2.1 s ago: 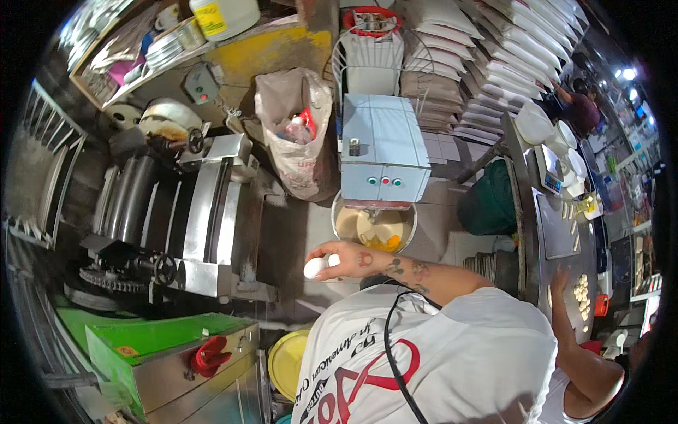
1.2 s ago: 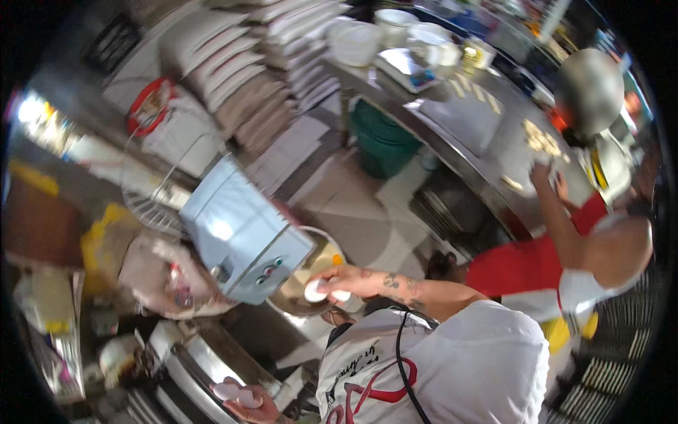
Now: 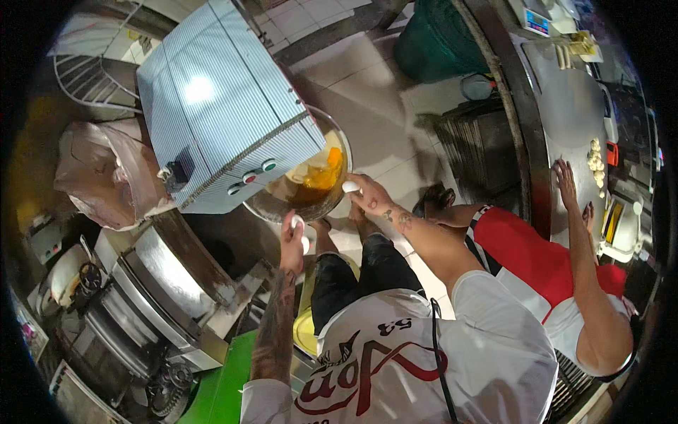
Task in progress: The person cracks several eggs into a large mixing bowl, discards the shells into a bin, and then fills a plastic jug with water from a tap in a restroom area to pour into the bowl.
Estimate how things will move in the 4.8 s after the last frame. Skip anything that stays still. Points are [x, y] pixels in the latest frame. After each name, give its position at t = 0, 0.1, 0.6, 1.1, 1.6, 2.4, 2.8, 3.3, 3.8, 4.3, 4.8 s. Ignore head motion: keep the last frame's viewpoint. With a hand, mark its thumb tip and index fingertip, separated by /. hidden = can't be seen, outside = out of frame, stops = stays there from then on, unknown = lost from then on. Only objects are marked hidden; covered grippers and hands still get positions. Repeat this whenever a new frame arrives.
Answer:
white egg: [351, 187] [345, 180] [330, 176] [318, 182] [307, 183] [302, 184] [296, 188] [295, 193] [285, 206] [79, 212] hidden
white egg: [305, 245] [310, 236] hidden hidden hidden hidden hidden hidden hidden hidden [340, 196]
white egg: [297, 223] [302, 214] [297, 190] [295, 187] [287, 192] [282, 194] [277, 199] [263, 210] [274, 216] [275, 211] [285, 205]
left hand: [300, 222]/[294, 210] [307, 216]/[301, 203] [315, 197]/[311, 186] [322, 193]/[307, 182] [312, 194]/[296, 185] [307, 194]/[291, 184] [302, 195]/[287, 185] [290, 206]/[273, 199] [299, 213]/[283, 206] [288, 207]/[285, 198] [296, 206]/[298, 198]
right hand: [348, 196]/[348, 179] [347, 191]/[342, 173] [332, 182]/[329, 167] [321, 188]/[318, 175] [310, 189]/[311, 174] [308, 193]/[298, 173] [306, 194]/[295, 176] [311, 192]/[318, 182] [291, 209]/[295, 199] [156, 235]/[149, 217] [337, 191]/[336, 188]

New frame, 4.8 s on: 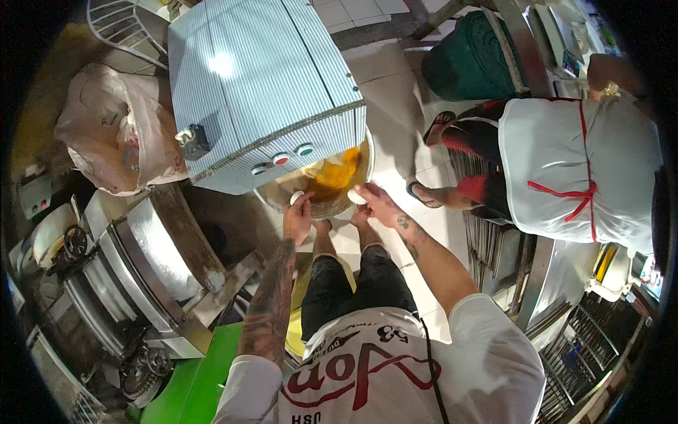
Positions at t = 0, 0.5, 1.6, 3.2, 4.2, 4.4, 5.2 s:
white egg: [357, 196] [360, 171] [328, 179] [335, 206] [323, 179] stops
white egg: [297, 197] [313, 193] [298, 183] hidden hidden hidden hidden
left hand: [308, 200]/[312, 192] [324, 198]/[326, 191] [323, 191]/[314, 177] [330, 190]/[340, 203] [324, 190]/[319, 169] [320, 187]/[314, 168] [323, 191]/[311, 169]
right hand: [356, 190]/[353, 187] [361, 183]/[355, 167] [334, 189]/[322, 167] [334, 212]/[329, 195] [325, 188]/[320, 175] [320, 185]/[319, 176] [322, 193]/[315, 177]

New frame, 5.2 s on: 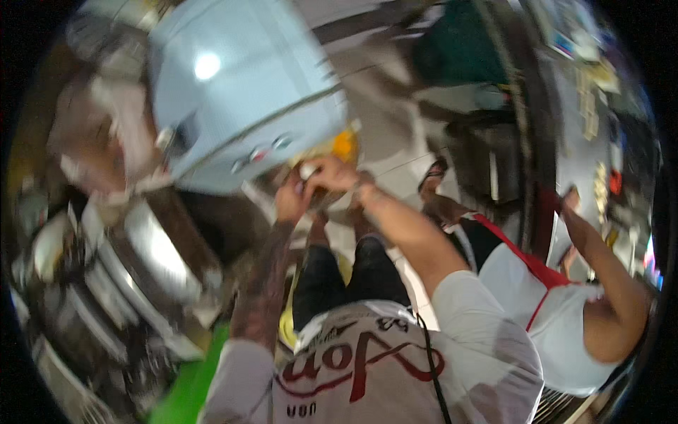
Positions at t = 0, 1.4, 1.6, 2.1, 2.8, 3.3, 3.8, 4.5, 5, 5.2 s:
white egg: [307, 171] [191, 230] [73, 193] hidden hidden hidden hidden hidden hidden hidden
white egg: hidden hidden hidden hidden [317, 176] [318, 169] [306, 171] [315, 170] [300, 181] [293, 197]
left hand: [312, 183]/[299, 163] [296, 184]/[294, 178] [288, 186]/[291, 180] [319, 179]/[324, 177] [311, 186]/[310, 167] [318, 182]/[314, 162] [313, 178]/[306, 164] [311, 181]/[301, 166] [298, 193]/[286, 179] [301, 205]/[290, 190]
right hand: [310, 186]/[302, 171] [202, 237]/[189, 195] [129, 228]/[107, 199] [327, 201]/[325, 181] [312, 185]/[315, 177] [319, 176]/[319, 169] [310, 177]/[307, 167] [326, 180]/[318, 164] [309, 184]/[319, 179] [295, 203]/[302, 196]

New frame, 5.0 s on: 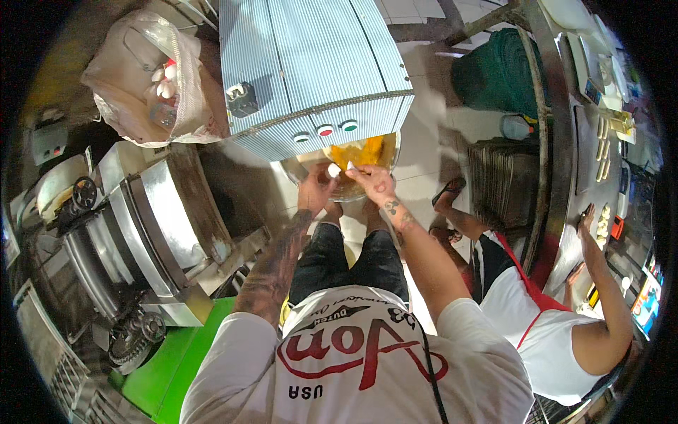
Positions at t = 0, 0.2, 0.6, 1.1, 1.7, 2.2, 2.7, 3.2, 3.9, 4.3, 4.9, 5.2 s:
white egg: [339, 170] [333, 182] [143, 144] hidden hidden hidden hidden hidden hidden hidden hidden hidden
red cloth: [225, 385] [225, 385] [225, 385] [225, 385] [225, 390] [242, 285] [227, 266] [244, 242] [248, 384] [225, 389] [225, 389] hidden
left hand: [335, 180]/[325, 165] [339, 192]/[330, 175] [264, 241]/[255, 230] [267, 362]/[267, 359] [228, 402]/[226, 395] [224, 327]/[210, 315] [214, 267]/[230, 238] [233, 291]/[228, 274] [254, 414]/[251, 410] [252, 363]/[253, 358] [108, 266]/[111, 243] unknown
right hand: [348, 173]/[356, 172] [336, 188]/[341, 183] [161, 169]/[154, 132] [335, 174]/[333, 164] [346, 196]/[340, 182] [213, 289]/[189, 287] [224, 258]/[209, 246] [254, 236]/[237, 239] [239, 377]/[232, 370] [234, 323]/[228, 319] unknown

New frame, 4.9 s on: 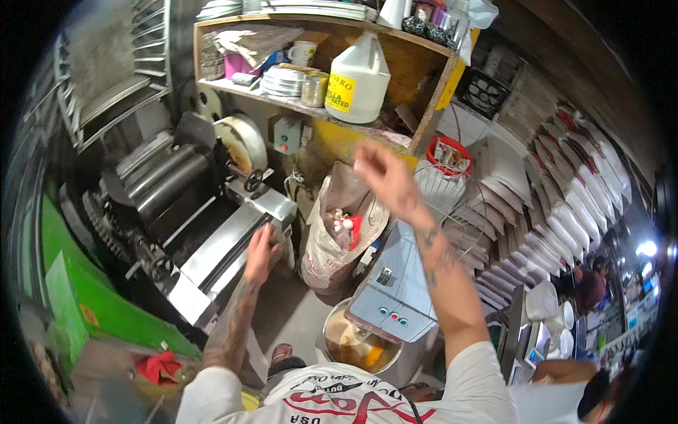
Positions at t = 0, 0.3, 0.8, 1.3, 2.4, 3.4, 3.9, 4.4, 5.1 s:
white plastic jug with yellow label: [357, 82] [363, 84] [361, 91] [409, 244] [470, 408] [505, 360] [511, 353] [515, 347] [511, 345]
left hand: [267, 230]/[273, 228] [324, 140]/[336, 148] [321, 125]/[346, 125] [330, 234]/[345, 236] [430, 371]/[423, 372] [484, 321]/[482, 320] [502, 300]/[499, 296] [499, 299]/[494, 297] [473, 302]/[467, 301]
right hand: [359, 169]/[358, 151] [377, 66]/[399, 60] [363, 43]/[369, 57] [439, 214]/[444, 234] [483, 404]/[473, 407] [518, 353]/[509, 355] [523, 344]/[514, 346] [526, 334]/[518, 337] [523, 330]/[516, 333]

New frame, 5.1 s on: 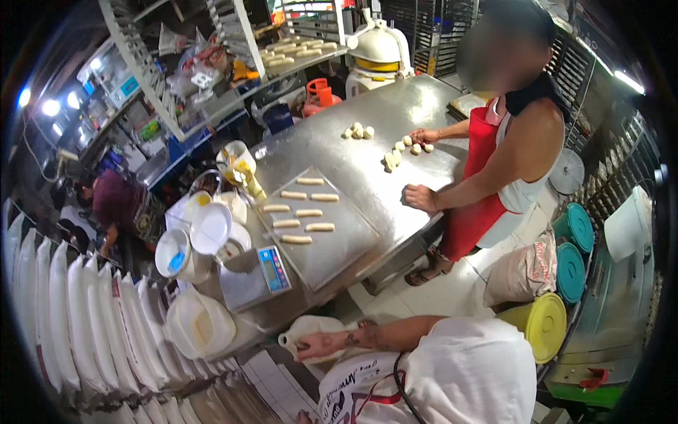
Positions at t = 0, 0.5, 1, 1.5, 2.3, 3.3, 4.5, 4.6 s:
white plastic jug with yellow label: [312, 338] [292, 343] [242, 366] [239, 380] [231, 394] outside outside outside
left hand: [299, 397]/[298, 396] [257, 375]/[256, 374] [224, 377]/[224, 375] [280, 412]/[282, 411] outside outside [332, 419]/[331, 415] outside/[330, 422]
right hand: [298, 358]/[301, 353] [274, 366]/[281, 359] [229, 381]/[239, 375] [224, 398]/[231, 393] [225, 399]/[227, 398] outside outside outside

